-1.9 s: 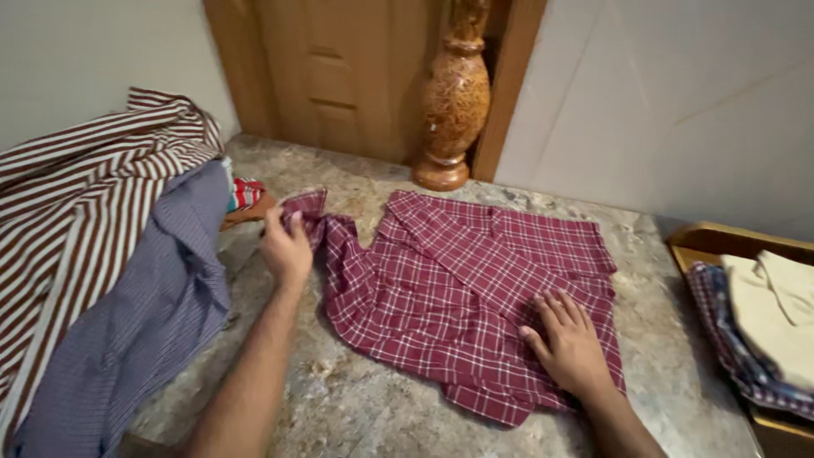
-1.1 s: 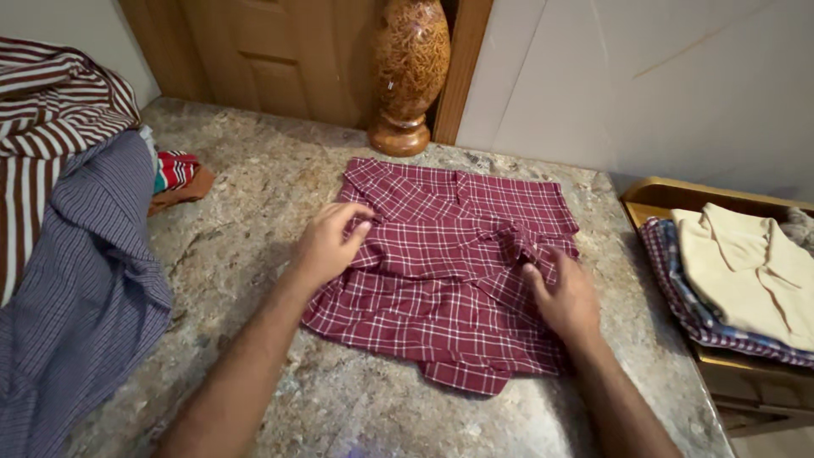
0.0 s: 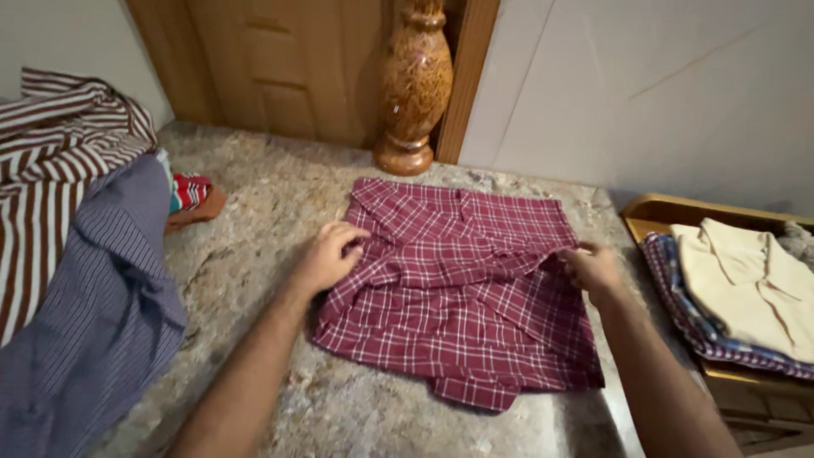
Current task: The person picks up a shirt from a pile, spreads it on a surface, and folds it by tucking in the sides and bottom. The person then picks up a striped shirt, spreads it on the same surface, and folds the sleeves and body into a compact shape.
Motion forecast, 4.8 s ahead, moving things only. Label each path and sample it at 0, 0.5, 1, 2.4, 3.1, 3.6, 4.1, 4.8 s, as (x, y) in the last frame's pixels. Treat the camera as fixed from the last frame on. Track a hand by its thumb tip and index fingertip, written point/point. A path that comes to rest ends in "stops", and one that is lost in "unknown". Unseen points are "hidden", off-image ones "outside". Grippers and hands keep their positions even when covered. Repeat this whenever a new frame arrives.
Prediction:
maroon plaid shirt: (458, 290) (459, 286) (459, 286) (456, 285) (456, 277) (462, 280) (458, 270) (443, 285)
left hand: (362, 249)/(367, 232) (360, 257)/(360, 237) (358, 252)/(358, 237) (360, 244)/(358, 219) (393, 269)/(376, 233) (401, 271)/(380, 233) (396, 270)/(376, 234) (380, 267)/(369, 228)
right hand: (564, 248)/(574, 242) (559, 225)/(555, 215) (602, 230)/(586, 232) (557, 213)/(550, 202) (405, 269)/(403, 233) (511, 213)/(524, 191) (412, 257)/(416, 219) (498, 225)/(518, 201)

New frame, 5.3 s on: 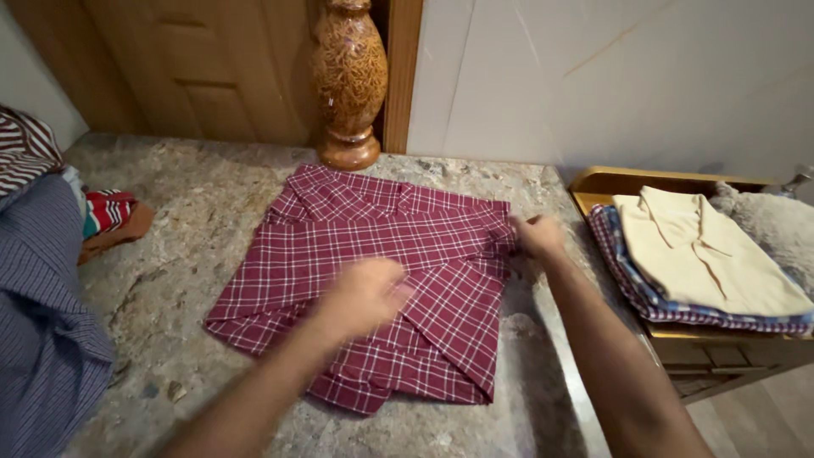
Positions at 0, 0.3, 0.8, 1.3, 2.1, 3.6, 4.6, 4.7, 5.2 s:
maroon plaid shirt: (375, 282) (376, 278) (363, 276) (351, 281) (363, 292) (416, 303) (422, 309) (425, 309) (451, 312)
left hand: (406, 294)/(396, 287) (503, 384)/(494, 337) (460, 342)/(475, 322) (398, 346)/(400, 337) (455, 368)/(442, 320) (325, 304)/(299, 287) (346, 339)/(336, 330) (359, 341)/(352, 329) (430, 361)/(430, 345)
right hand: (515, 213)/(531, 220) (496, 230)/(514, 237) (486, 193)/(485, 181) (420, 197)/(425, 185) (408, 235)/(428, 204) (442, 212)/(466, 186) (336, 214)/(349, 200) (363, 204)/(372, 190) (427, 206)/(437, 201)

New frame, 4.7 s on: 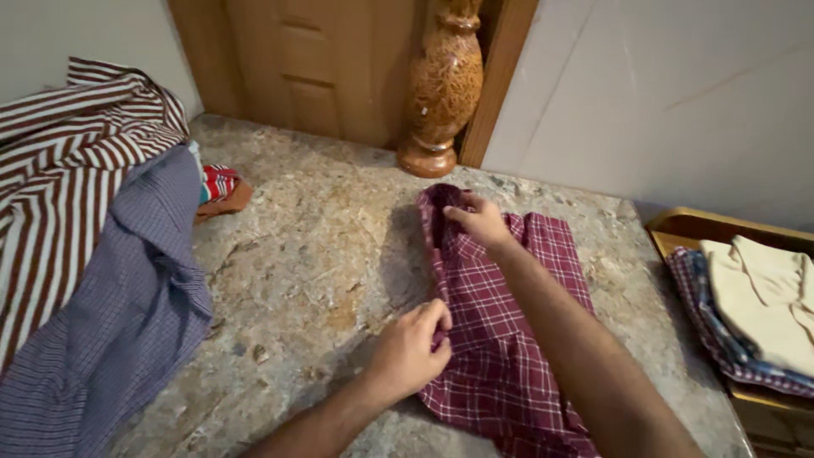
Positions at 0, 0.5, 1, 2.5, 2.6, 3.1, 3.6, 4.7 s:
maroon plaid shirt: (502, 321) (523, 329) (524, 333) (510, 309) (510, 301) (515, 295) (516, 285) (520, 295)
left hand: (445, 339)/(440, 326) (507, 371)/(508, 356) (514, 256)/(494, 237) (517, 236)/(495, 208) (515, 257)/(489, 222) (512, 271)/(488, 231) (506, 315)/(484, 272) (412, 334)/(462, 334)
right hand: (449, 210)/(455, 197) (505, 221)/(515, 217) (554, 271)/(567, 247) (532, 263)/(544, 238) (530, 258)/(541, 235) (533, 296)/(547, 264) (529, 313)/(546, 279) (594, 407)/(562, 366)

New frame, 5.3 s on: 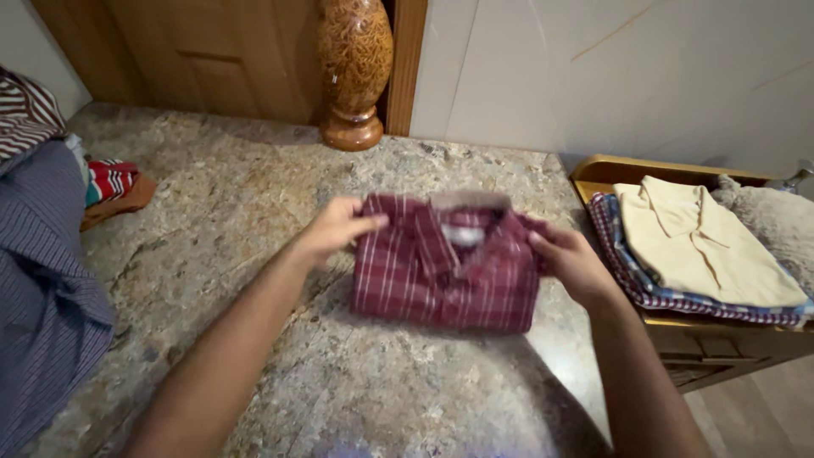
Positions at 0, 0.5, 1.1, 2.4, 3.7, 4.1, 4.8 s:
maroon plaid shirt: (448, 265) (435, 255) (433, 249) (432, 251) (431, 258) (440, 257) (553, 211)
left hand: (380, 230)/(380, 232) (370, 209)/(362, 201) (432, 260)/(410, 223) (412, 219)/(410, 210) (373, 240)/(353, 233) (375, 232)/(365, 211) (480, 216)/(481, 183)
right hand: (537, 238)/(522, 233) (497, 228)/(499, 218) (443, 264)/(458, 230) (452, 227)/(454, 221) (489, 255)/(507, 251) (516, 257)/(515, 247) (628, 234)/(616, 203)

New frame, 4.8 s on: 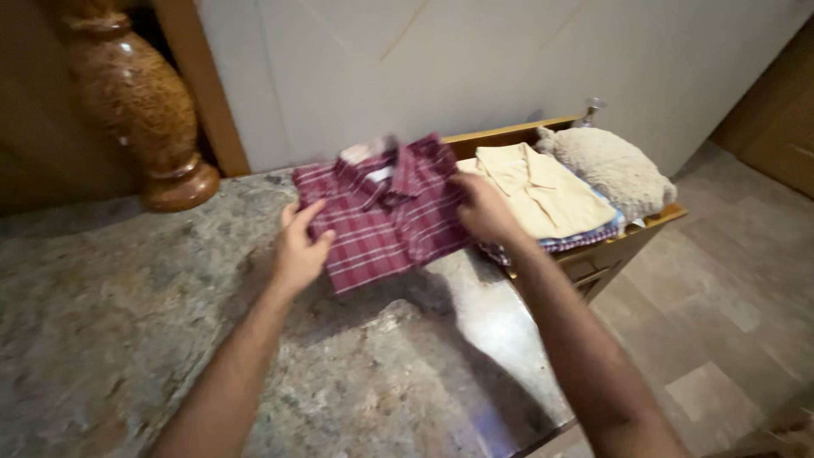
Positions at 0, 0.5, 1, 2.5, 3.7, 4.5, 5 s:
maroon plaid shirt: (385, 214) (557, 170) (558, 175) (409, 291) stops
left hand: (330, 235)/(320, 202) (490, 204)/(478, 171) (493, 208)/(482, 179) (388, 289)/(368, 256) outside (96, 397)/(94, 396) (182, 349)/(118, 338)
right hand: (468, 210)/(451, 184) (604, 174)/(591, 155) (600, 194)/(589, 173) (439, 279)/(434, 260) (111, 378)/(85, 359) (149, 339)/(139, 318) (243, 343)/(203, 335)

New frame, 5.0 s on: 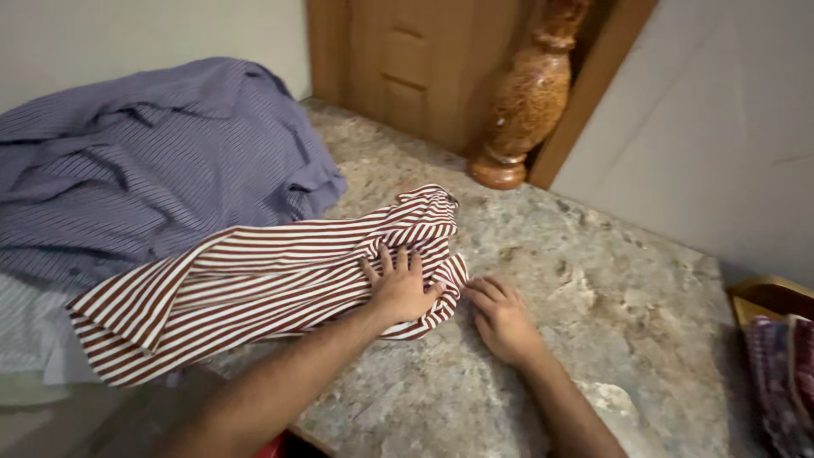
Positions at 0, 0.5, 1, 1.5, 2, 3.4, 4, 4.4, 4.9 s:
brown and white striped shirt: (286, 282) (477, 286) (565, 361) (524, 332) (502, 334) (509, 302) (496, 289) (495, 280) (502, 301)
left hand: (443, 287)/(413, 252) (544, 361)/(565, 331) (504, 367)/(542, 340) (427, 300)/(447, 262) (446, 259)/(432, 240) (479, 255)/(475, 225) (443, 273)/(441, 249) (434, 303)/(456, 292) (337, 272)/(341, 275)
right hand: (481, 315)/(464, 289) (586, 291)/(579, 280) (561, 324)/(566, 300) (661, 348)/(661, 334) (582, 311)/(592, 299) (567, 318)/(571, 301) (600, 330)/(606, 310) (558, 332)/(530, 300) (689, 442)/(687, 405)

